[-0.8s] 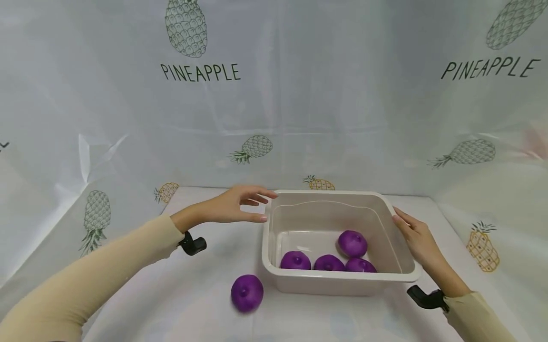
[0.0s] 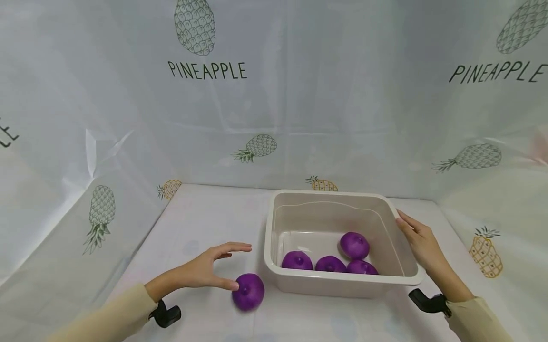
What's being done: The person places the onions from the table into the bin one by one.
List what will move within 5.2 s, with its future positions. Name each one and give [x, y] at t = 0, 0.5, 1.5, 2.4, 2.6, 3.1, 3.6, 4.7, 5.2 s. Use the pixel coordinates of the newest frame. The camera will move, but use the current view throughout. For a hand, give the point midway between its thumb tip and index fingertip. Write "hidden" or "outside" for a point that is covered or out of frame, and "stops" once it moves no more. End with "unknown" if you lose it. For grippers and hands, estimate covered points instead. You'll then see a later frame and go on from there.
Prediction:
purple onion: [248, 292] [248, 292] [244, 287] [228, 244] [232, 229] [261, 202] [301, 192] [337, 225] [335, 232]
left hand: [244, 271] [250, 297] [248, 290] [232, 241] [235, 226] [265, 195] [307, 186] [350, 225] [348, 235]

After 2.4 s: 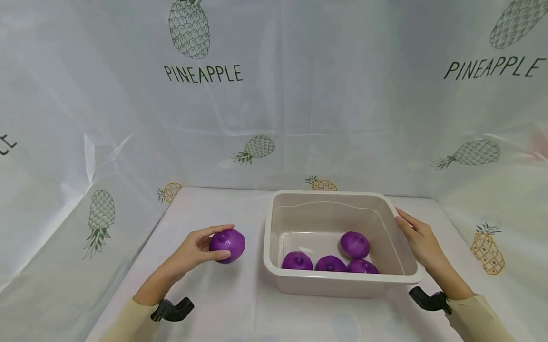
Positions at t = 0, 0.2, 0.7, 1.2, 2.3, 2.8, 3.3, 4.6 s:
purple onion: [227, 245] [230, 230] [258, 202] [298, 193] [335, 224] [334, 231] [330, 238] [320, 239]
left hand: [230, 242] [233, 227] [263, 196] [304, 186] [348, 224] [347, 234] [342, 244] [332, 227]

